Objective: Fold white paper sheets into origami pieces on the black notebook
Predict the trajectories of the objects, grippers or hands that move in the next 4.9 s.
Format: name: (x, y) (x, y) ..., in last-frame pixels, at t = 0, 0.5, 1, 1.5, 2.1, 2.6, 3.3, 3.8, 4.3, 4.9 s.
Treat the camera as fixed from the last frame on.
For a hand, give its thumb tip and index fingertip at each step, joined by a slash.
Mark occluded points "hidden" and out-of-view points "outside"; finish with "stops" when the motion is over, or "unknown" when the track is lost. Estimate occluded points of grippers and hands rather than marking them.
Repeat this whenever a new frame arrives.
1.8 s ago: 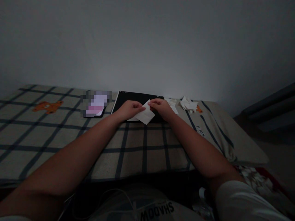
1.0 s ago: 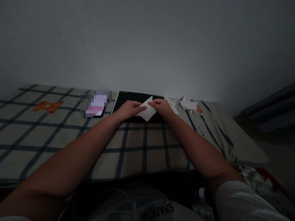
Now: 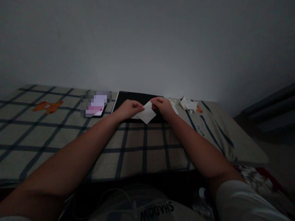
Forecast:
white folded origami paper: (147, 113) (146, 112) (142, 105) (142, 107) (143, 106) (143, 107) (145, 109) stops
left hand: (145, 109)/(142, 111) (145, 108)/(142, 110) (139, 102)/(139, 103) (140, 104)/(141, 101) (140, 107)/(142, 102) (141, 107)/(143, 103) (143, 110)/(145, 105) (144, 107)/(145, 106) stops
right hand: (150, 100)/(150, 102) (149, 102)/(150, 103) (148, 106)/(148, 103) (147, 111)/(146, 110) (151, 108)/(148, 107) (148, 109)/(145, 108) (150, 104)/(148, 105) stops

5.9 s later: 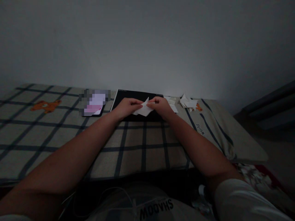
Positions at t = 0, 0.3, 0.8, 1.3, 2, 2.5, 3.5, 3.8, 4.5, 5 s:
white folded origami paper: (145, 109) (144, 109) (143, 111) (143, 113) (144, 110) (145, 109) (144, 100) (145, 101) (143, 101) (143, 102)
left hand: (143, 106)/(144, 105) (142, 107)/(143, 106) (142, 108)/(141, 108) (143, 109)/(141, 110) (139, 108)/(142, 107) (141, 108)/(143, 107) (141, 104)/(142, 96) (141, 105)/(141, 98) (127, 97)/(117, 90) (125, 97)/(117, 89)
right hand: (147, 105)/(149, 105) (147, 105)/(148, 102) (147, 108)/(145, 103) (149, 111)/(144, 104) (150, 106)/(146, 101) (148, 102)/(149, 99) (150, 103)/(150, 100) stops

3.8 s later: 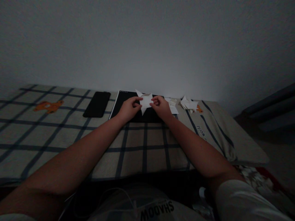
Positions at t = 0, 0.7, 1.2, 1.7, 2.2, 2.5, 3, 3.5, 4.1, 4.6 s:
left hand: (142, 106)/(142, 99) (128, 98)/(118, 91) (127, 98)/(119, 90) (141, 100)/(136, 95) (140, 104)/(136, 91) (140, 104)/(143, 102) (141, 107)/(142, 97) stops

